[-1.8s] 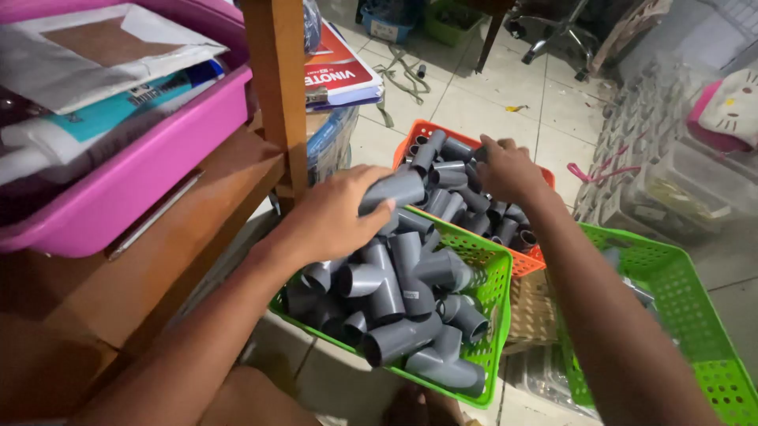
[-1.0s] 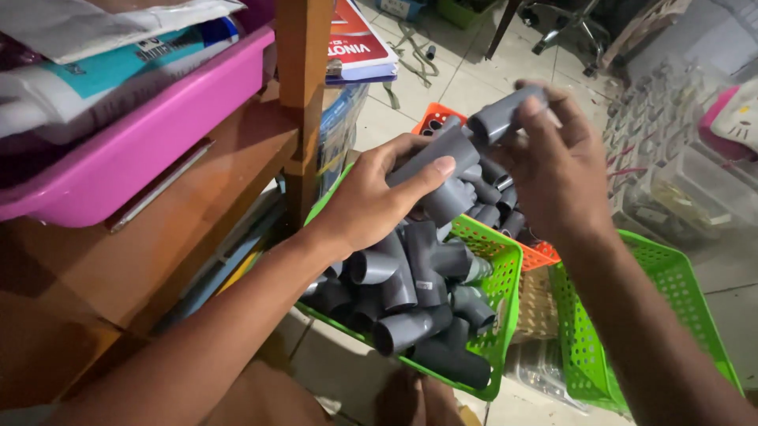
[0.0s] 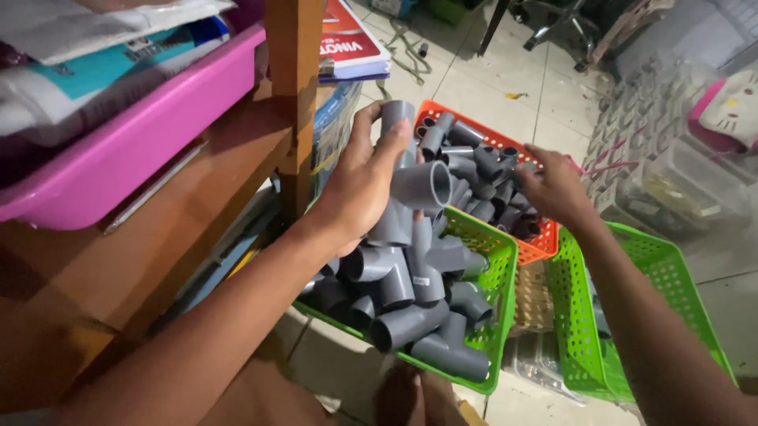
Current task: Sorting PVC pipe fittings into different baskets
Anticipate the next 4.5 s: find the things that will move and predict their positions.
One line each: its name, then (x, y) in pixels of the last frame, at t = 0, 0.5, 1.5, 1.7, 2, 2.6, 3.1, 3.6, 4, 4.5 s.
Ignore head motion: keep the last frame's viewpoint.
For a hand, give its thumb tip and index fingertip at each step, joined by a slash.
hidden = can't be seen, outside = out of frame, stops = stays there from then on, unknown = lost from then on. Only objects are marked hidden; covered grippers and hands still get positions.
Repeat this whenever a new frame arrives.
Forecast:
gray PVC tee fitting: (405, 183) (396, 180) (388, 182) (390, 180) (389, 183) (385, 175) (389, 167) (384, 164) (431, 179) (526, 225)
short gray PVC pipe: (397, 115) (380, 114) (374, 114) (369, 112) (372, 113) (365, 118) (349, 120) (331, 130) (367, 122) (493, 176)
short gray PVC pipe: hidden (511, 161) (457, 153) (459, 149) (431, 170) (436, 143) (428, 124) (415, 113) (475, 136) (564, 205)
short gray PVC pipe: hidden hidden hidden hidden hidden (487, 160) (493, 147) (431, 207) (459, 223) (523, 277)
left hand: (400, 122)/(397, 108) (384, 122)/(376, 114) (377, 124)/(371, 115) (376, 123)/(370, 114) (381, 130)/(368, 114) (378, 124)/(369, 138) (379, 110)/(353, 115) (349, 118)/(343, 133) (393, 133)/(362, 117) (493, 238)/(496, 170)
right hand: (513, 170)/(522, 147) (502, 154)/(515, 154) (493, 144)/(505, 158) (498, 142)/(507, 158) (432, 188)/(456, 191) (491, 171)/(499, 155) (498, 156)/(503, 138) (439, 244)/(458, 208) (442, 248)/(481, 192) (514, 272)/(495, 268)

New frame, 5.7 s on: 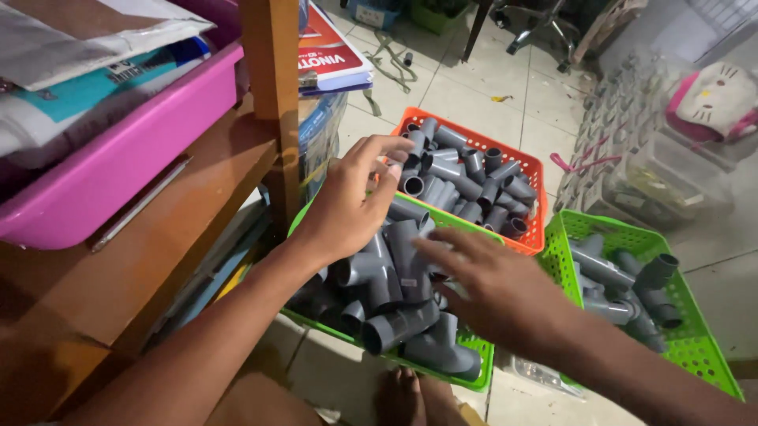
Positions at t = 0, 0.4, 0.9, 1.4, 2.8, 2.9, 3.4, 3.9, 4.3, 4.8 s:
gray PVC tee fitting: (409, 263) (412, 262) (432, 184) (406, 164) (409, 187) (408, 185) (403, 200) (408, 188) (381, 164) (385, 170)
short gray PVC pipe: hidden hidden hidden hidden (448, 118) (446, 121) (434, 140) (433, 120) (382, 87) (384, 95)
left hand: (391, 168)/(412, 149) (415, 106)/(427, 90) (416, 140)/(411, 114) (411, 135)/(408, 140) (427, 150)/(419, 137) (428, 148)/(424, 134) (427, 156)/(429, 136) (420, 136)/(425, 112) (385, 112)/(390, 117) (390, 123)/(390, 123)
right hand: (438, 286)/(412, 244) (436, 271)/(409, 228) (464, 205)/(455, 154) (465, 164)/(457, 150) (469, 115)/(455, 97) (463, 117)/(448, 96) (448, 130)/(421, 98) (493, 99)/(447, 74) (459, 184)/(456, 156) (451, 185)/(464, 163)

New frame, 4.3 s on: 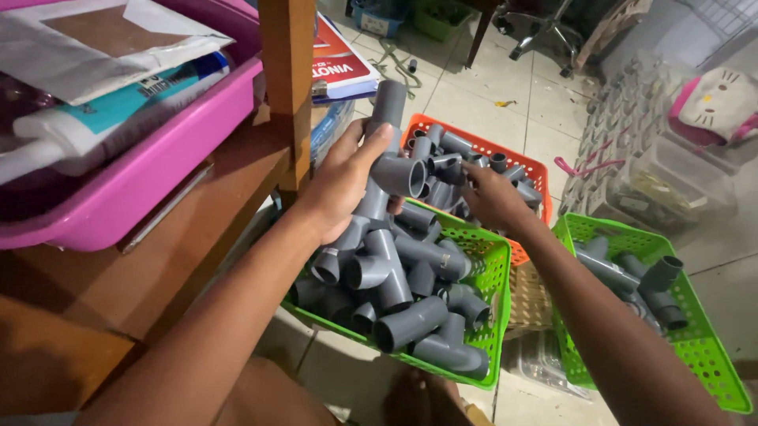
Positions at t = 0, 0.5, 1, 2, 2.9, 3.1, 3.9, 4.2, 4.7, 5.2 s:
gray PVC tee fitting: (388, 175) (393, 181) (391, 179) (384, 170) (365, 156) (378, 144) (464, 186) (477, 198) (618, 254) (654, 343)
short gray PVC pipe: (390, 103) (391, 110) (387, 107) (370, 107) (324, 103) (322, 106) (399, 139) (417, 142) (593, 193) (609, 309)
short gray PVC pipe: hidden hidden (473, 176) (421, 168) (401, 133) (403, 102) (504, 140) (531, 161) (687, 273) (651, 358)
short gray PVC pipe: hidden hidden hidden hidden (425, 180) (454, 164) (509, 225) (512, 249) (620, 322) (685, 366)
left hand: (393, 127)/(397, 130) (397, 137)/(397, 136) (398, 135)/(395, 133) (382, 128)/(376, 134) (367, 125)/(349, 137) (367, 116)/(357, 128) (455, 170)/(438, 151) (463, 189)/(443, 166) (467, 235)/(460, 179) (434, 188)/(429, 146)
right hand: (464, 192)/(460, 165) (456, 193)/(468, 171) (449, 188)/(460, 168) (427, 164)/(417, 144) (424, 190)/(434, 182) (474, 175)/(469, 170) (517, 239)/(524, 211) (526, 242)/(519, 205) (608, 285)/(606, 288) (661, 375)/(677, 340)

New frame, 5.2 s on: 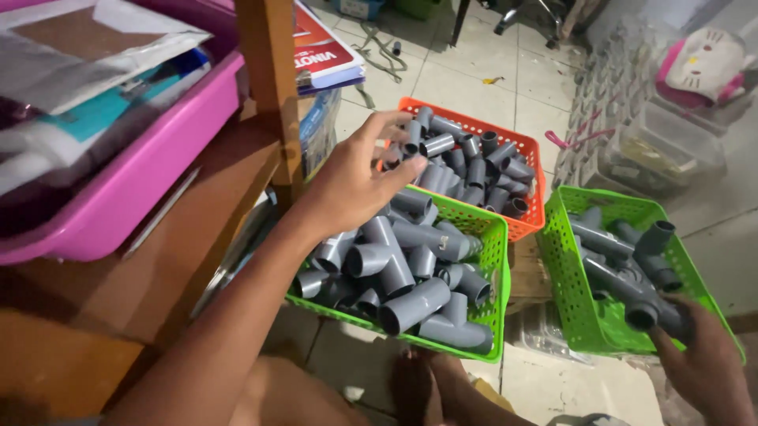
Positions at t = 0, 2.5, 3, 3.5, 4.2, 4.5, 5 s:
gray PVC tee fitting: (646, 302) (624, 294) stops
short gray PVC pipe: (642, 316) (606, 273) stops
short gray PVC pipe: (675, 321) (657, 337) stops
gray PVC tee fitting: (415, 305) (415, 305) (415, 305) (417, 313) (460, 273) (444, 252) (453, 251)

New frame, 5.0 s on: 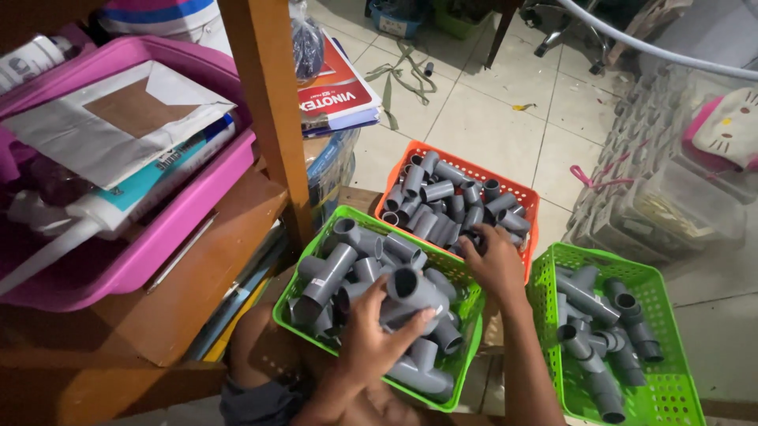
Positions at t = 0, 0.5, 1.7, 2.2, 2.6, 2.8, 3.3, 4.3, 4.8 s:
gray PVC tee fitting: (415, 299) (424, 285) (431, 311) (427, 324) (415, 325) (422, 334) (427, 330) (431, 340) (410, 303)
short gray PVC pipe: hidden hidden (506, 253) (486, 319) (465, 328) (461, 338) (453, 299) (380, 332) hidden
left hand: (431, 310)/(418, 288) (448, 294)/(440, 265) (453, 323)/(449, 286) (442, 331)/(451, 285) (412, 343)/(440, 289) (409, 353)/(443, 302) (440, 347)/(441, 302) (367, 294)/(414, 308) (413, 309)/(411, 288)
right hand: (462, 240)/(474, 227) (459, 225)/(488, 213) (490, 272)/(541, 232) (467, 338)/(506, 288) (458, 348)/(477, 305) (455, 357)/(466, 308) (464, 363)/(501, 281) (489, 336)/(464, 307) (485, 232)/(484, 220)

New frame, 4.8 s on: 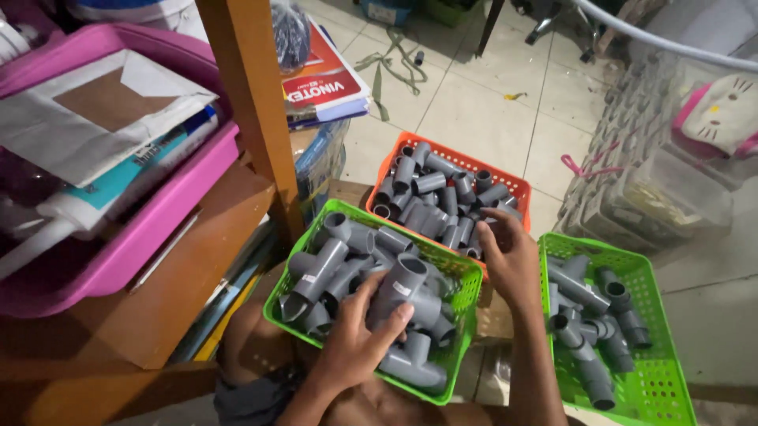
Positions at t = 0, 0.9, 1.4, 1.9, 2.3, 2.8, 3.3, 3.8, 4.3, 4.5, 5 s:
gray PVC tee fitting: (405, 298) (416, 274) (419, 293) (418, 299) (401, 293) (397, 289) (394, 285) (407, 288) (425, 299) (452, 312) (639, 325)
short gray PVC pipe: hidden hidden hidden hidden hidden (390, 345) (390, 346) (408, 349) (430, 366) (438, 373) (590, 336)
short gray PVC pipe: hidden (477, 217) (463, 261) (448, 268) (410, 249) (399, 244) (390, 238) (399, 238) (428, 251) (462, 261) (682, 302)
short gray PVC pipe: hidden hidden hidden hidden hidden hidden (447, 222) (474, 293) (469, 309) (489, 322) (674, 373)
left hand: (408, 306)/(405, 285) (422, 282)/(410, 250) (432, 296)/(431, 261) (428, 302)/(432, 273) (400, 291)/(400, 253) (398, 292)/(386, 254) (395, 292)/(387, 257) (415, 296)/(407, 270) (429, 314)/(413, 263) (452, 334)/(437, 267) (379, 313)/(394, 282)
right hand: (480, 226)/(478, 214) (469, 222)/(486, 204) (469, 267)/(474, 228) (447, 285)/(446, 247) (478, 227)/(483, 212) (427, 222)/(440, 203) (438, 218)/(446, 212) (484, 305)/(493, 269) (445, 326)/(464, 285) (469, 331)/(476, 301) (650, 356)/(675, 353)

